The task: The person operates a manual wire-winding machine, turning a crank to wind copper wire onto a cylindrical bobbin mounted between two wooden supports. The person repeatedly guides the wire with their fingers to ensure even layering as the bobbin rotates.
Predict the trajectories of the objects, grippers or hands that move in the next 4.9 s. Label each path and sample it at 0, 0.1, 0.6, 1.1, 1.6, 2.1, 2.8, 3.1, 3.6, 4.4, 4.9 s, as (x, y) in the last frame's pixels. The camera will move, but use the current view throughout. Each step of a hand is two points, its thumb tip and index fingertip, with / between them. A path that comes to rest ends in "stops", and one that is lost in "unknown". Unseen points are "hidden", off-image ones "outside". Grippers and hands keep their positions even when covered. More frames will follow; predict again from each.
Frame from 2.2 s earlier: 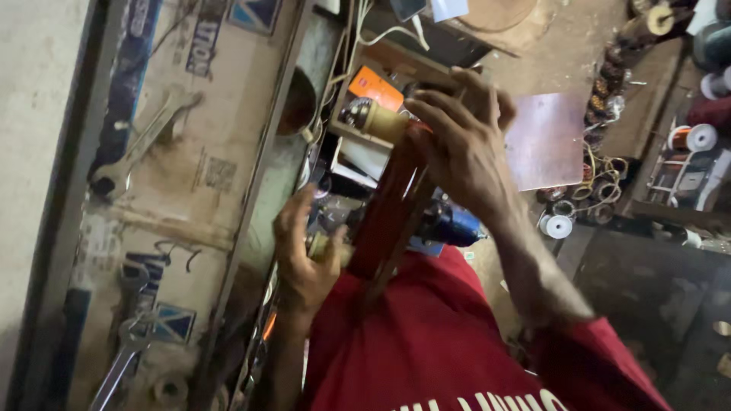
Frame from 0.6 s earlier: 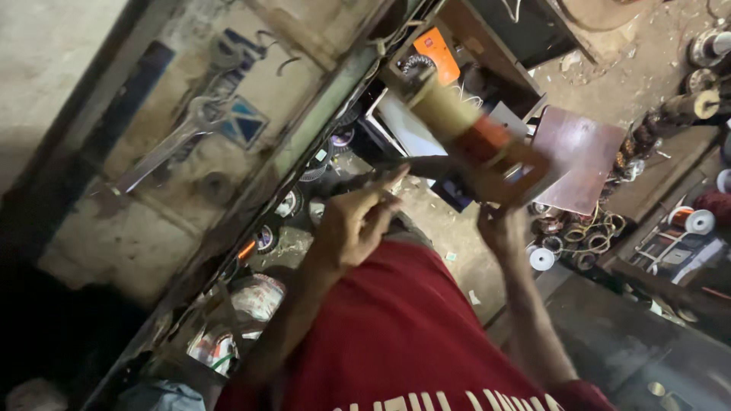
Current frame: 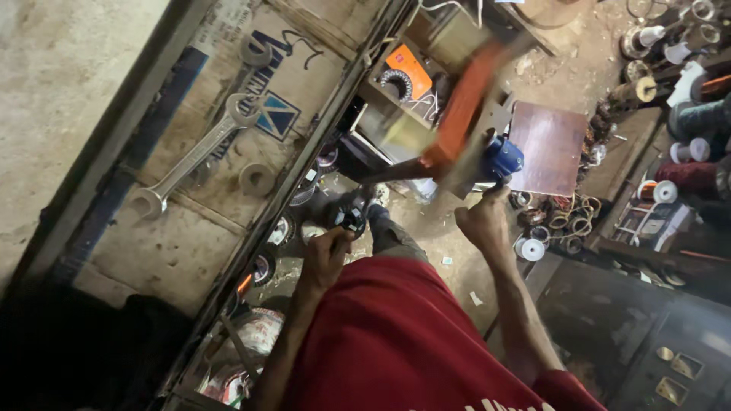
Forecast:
wooden winding frame with bobbins and copper coil: (463, 114) (464, 131) (464, 112) (460, 115) (456, 111) (470, 113) (465, 115) (457, 104) (459, 126) (460, 118) (453, 111)
dark blue crank handle: (500, 187) (500, 186) (535, 166) (500, 182) (527, 173) (494, 186) (519, 154) (490, 194) (524, 156) (523, 154) (500, 197)
right hand: (464, 205)/(504, 180) (467, 207)/(494, 189) (587, 113)/(561, 141) (486, 166)/(495, 161) (603, 147)/(592, 146) (497, 173)/(493, 172) (533, 134)/(542, 127) (506, 184)/(510, 179) (554, 113)/(554, 113) (554, 112)/(555, 123) (507, 197)/(524, 179)

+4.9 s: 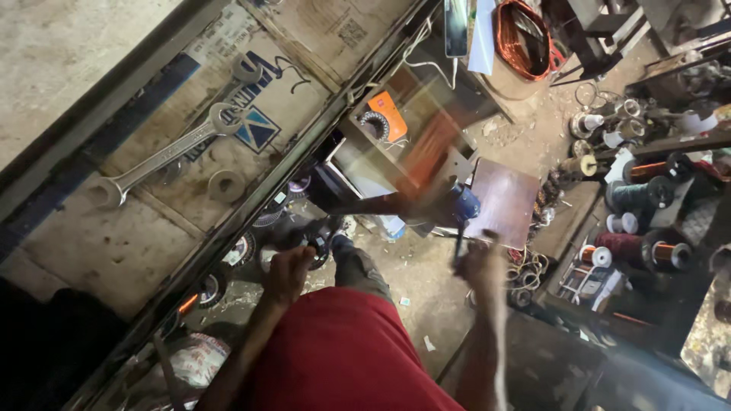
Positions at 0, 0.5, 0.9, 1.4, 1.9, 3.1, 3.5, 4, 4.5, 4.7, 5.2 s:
wooden winding frame with bobbins and copper coil: (427, 158) (432, 179) (428, 170) (433, 171) (431, 161) (425, 171) (426, 169) (442, 180) (430, 163) (420, 164) (415, 162)
dark blue crank handle: (459, 247) (485, 219) (460, 249) (476, 211) (477, 241) (481, 216) (452, 252) (479, 226) (472, 245) (498, 219) (443, 245)
right hand: (465, 248)/(484, 233) (498, 187)/(510, 183) (491, 239)/(492, 237) (486, 189)/(490, 189) (538, 226)/(542, 224) (499, 192)/(499, 195) (466, 250)/(468, 249) (488, 200)/(491, 202) (503, 233)/(508, 241) (534, 193)/(541, 198) (449, 239)/(452, 235)

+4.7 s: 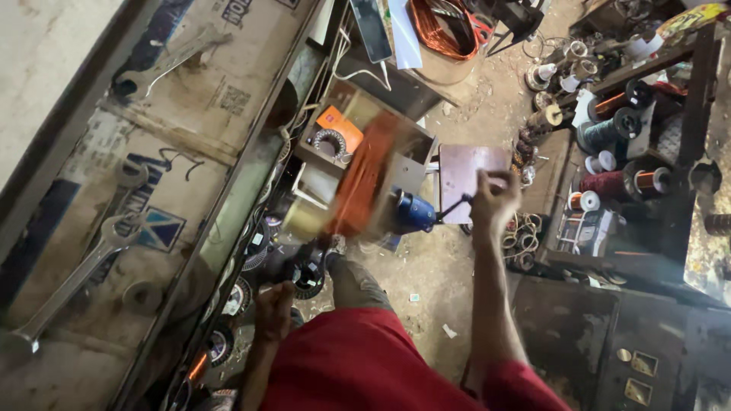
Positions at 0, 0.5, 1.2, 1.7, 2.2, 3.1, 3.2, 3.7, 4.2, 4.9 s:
wooden winding frame with bobbins and copper coil: (363, 178) (363, 173) (375, 181) (370, 182) (379, 192) (384, 183) (378, 190) (366, 178) (367, 181) (361, 169)
dark blue crank handle: (453, 207) (414, 245) (435, 208) (448, 226) (426, 232) (420, 238) (410, 247) (437, 234) (438, 199) (413, 223)
left hand: (288, 287)/(284, 307) (291, 287)/(285, 306) (290, 290)/(293, 300) (291, 284)/(290, 299) (294, 286)/(293, 303) (293, 286)/(293, 309) (293, 286)/(292, 309) (295, 283)/(295, 303) (294, 279)/(295, 303) (312, 237)/(306, 264)
right hand: (478, 171)/(488, 174) (418, 238)/(421, 232) (431, 184)/(437, 187) (490, 192)/(485, 191) (426, 215)/(427, 208) (415, 234)/(417, 217) (407, 254)/(412, 252) (447, 247)/(446, 236) (439, 187)/(439, 185) (412, 223)/(408, 219)

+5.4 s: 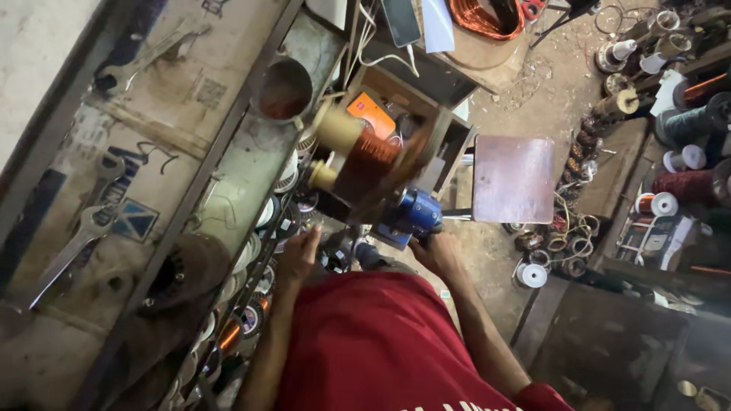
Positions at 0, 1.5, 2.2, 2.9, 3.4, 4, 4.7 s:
wooden winding frame with bobbins and copper coil: (375, 162) (381, 198) (381, 198) (383, 183) (387, 171) (396, 177) (391, 178)
left hand: (319, 230)/(318, 240) (301, 101)/(301, 101) (299, 103)/(299, 101) (354, 139)/(362, 131) (373, 147)/(374, 129) (371, 161)/(379, 149) (370, 151)/(372, 147)
right hand: (410, 238)/(422, 240) (319, 90)/(309, 69) (330, 79)/(326, 73) (483, 120)/(482, 119) (450, 169)/(449, 167) (419, 173)/(423, 168) (389, 151)/(390, 141)

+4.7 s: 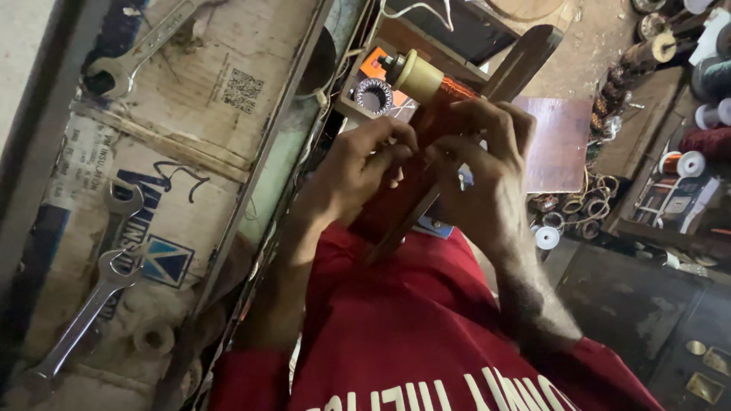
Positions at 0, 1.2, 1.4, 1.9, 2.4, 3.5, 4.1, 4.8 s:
wooden winding frame with bobbins and copper coil: (420, 167) (423, 159) (425, 169) (423, 164) (419, 165) (423, 157) (406, 179) (418, 173)
left hand: (410, 154)/(412, 147) (398, 144)/(399, 130) (402, 161)/(405, 143) (406, 150)/(411, 141) (402, 150)/(399, 142) (420, 192)/(427, 165) (354, 233)/(354, 220) (366, 268)/(365, 248)
right hand: (436, 157)/(439, 145) (410, 175)/(427, 146) (425, 150)/(423, 137) (426, 165)/(430, 153) (419, 181)/(425, 151) (449, 87)/(468, 61) (450, 74)/(446, 63) (541, 160)/(533, 152)

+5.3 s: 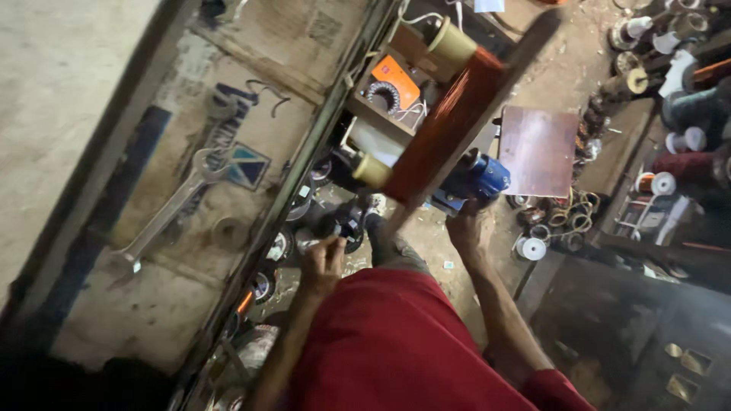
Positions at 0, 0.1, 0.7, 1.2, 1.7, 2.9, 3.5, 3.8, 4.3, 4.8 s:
wooden winding frame with bobbins and copper coil: (448, 128) (447, 149) (453, 127) (447, 132) (445, 146) (450, 156) (445, 144) (437, 146) (437, 126) (447, 147)
dark blue crank handle: (473, 205) (477, 205) (509, 198) (504, 162) (503, 211) (525, 175) (517, 198) (517, 167) (502, 209) (506, 172)
right hand: (451, 208)/(467, 196) (452, 213)/(476, 199) (540, 178)/(528, 192) (512, 128)/(506, 144) (537, 192)/(549, 190) (577, 121)/(585, 116) (567, 173)/(577, 170) (547, 122)/(550, 131) (527, 196)/(546, 187) (499, 157)/(513, 150)

